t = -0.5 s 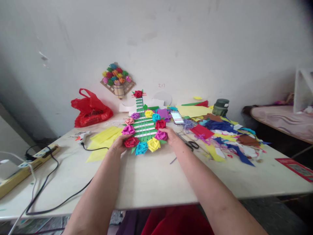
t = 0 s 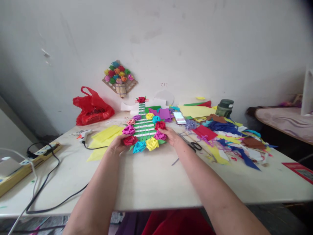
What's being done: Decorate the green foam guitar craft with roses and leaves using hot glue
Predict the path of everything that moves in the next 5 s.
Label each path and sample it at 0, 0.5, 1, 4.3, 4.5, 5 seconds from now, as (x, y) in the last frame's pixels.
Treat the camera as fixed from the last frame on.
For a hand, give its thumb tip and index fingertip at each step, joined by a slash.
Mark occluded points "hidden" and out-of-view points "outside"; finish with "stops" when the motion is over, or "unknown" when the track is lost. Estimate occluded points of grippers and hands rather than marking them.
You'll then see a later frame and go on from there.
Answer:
green foam guitar craft with roses: (144, 129) (144, 122) (145, 120) (146, 123) stops
white hot glue gun: (84, 135) (84, 135) (84, 135) hidden (120, 110) (157, 117)
left hand: (130, 136)/(131, 132) (130, 130)/(131, 125) (133, 129)/(132, 122) unknown
right hand: (159, 129)/(158, 127) (157, 123)/(157, 122) (156, 125)/(157, 121) (129, 132)/(128, 135) (133, 124)/(132, 127) (152, 121)/(152, 124)

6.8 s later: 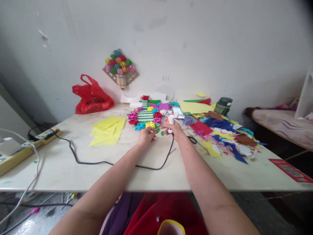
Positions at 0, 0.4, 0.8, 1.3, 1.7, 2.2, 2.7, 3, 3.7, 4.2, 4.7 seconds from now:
white hot glue gun: (171, 120) (169, 121) (167, 121) (166, 122) (164, 123) (169, 120) (169, 122) (166, 121) stops
left hand: (157, 132)/(155, 132) (154, 132)/(156, 132) (154, 130)/(155, 131) (153, 125)/(153, 131) (150, 126)/(149, 129) (152, 127)/(149, 130) (148, 126)/(146, 129) (146, 124)/(144, 128) stops
right hand: (164, 125)/(167, 122) (161, 124)/(163, 122) (160, 125)/(161, 122) (159, 125)/(160, 124) (156, 127)/(157, 126) (163, 124)/(165, 123) (163, 127)/(164, 127) (162, 129)/(165, 132) stops

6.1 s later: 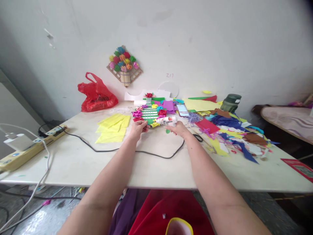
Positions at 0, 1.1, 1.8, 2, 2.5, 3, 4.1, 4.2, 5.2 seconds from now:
white hot glue gun: (170, 120) (169, 120) (178, 115) (177, 120) (175, 127) (172, 128) hidden hidden (171, 129)
small green foam leaf: (168, 131) (168, 131) (168, 131) (168, 131) (168, 131) (168, 131) hidden hidden (168, 118)
left hand: (149, 121)/(147, 124) (149, 121)/(147, 124) (147, 120)/(146, 123) (147, 120)/(146, 123) (149, 121)/(147, 124) (152, 122)/(150, 125) (158, 125)/(159, 127) (158, 126)/(159, 127) (153, 129)/(149, 126)
right hand: (165, 128)/(169, 129) (164, 128)/(168, 130) (173, 120)/(176, 121) (176, 124)/(180, 121) (179, 130)/(177, 127) (178, 130)/(177, 126) (159, 124)/(159, 127) (159, 125)/(159, 127) (171, 118)/(170, 118)

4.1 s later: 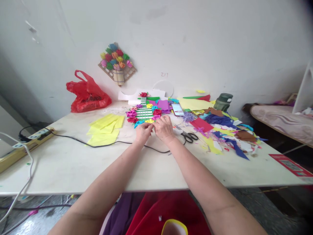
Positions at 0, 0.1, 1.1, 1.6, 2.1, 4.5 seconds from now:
green foam guitar craft with roses: (144, 114) (144, 114) (144, 114) (145, 112) (144, 111) (147, 106)
small green foam leaf: hidden hidden (163, 118) (164, 116) (166, 115) (173, 107)
left hand: (153, 125)/(154, 127) (153, 126)/(154, 128) (147, 130)/(144, 127) (149, 125)/(146, 121) (149, 124)/(144, 120) (135, 122)/(134, 119)
right hand: (154, 124)/(154, 127) (154, 125)/(154, 127) (166, 117)/(165, 117) (167, 116)/(166, 116) (170, 114)/(169, 114) (177, 107)/(178, 108)

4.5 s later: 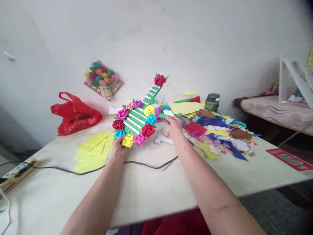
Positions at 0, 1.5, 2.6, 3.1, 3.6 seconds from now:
green foam guitar craft with roses: (136, 119) (136, 121) (128, 124) (126, 128) (126, 130)
small green foam leaf: (163, 116) (158, 117) (160, 119) (158, 121) (151, 124)
left hand: (126, 137)/(124, 135) (126, 138)/(123, 135) (116, 139)/(115, 136) (112, 138)/(114, 135) (114, 131)/(106, 128)
right hand: (166, 116)/(167, 117) (162, 117)/(162, 117) (163, 119)/(163, 121) (161, 121)/(162, 122) (153, 123)/(154, 124)

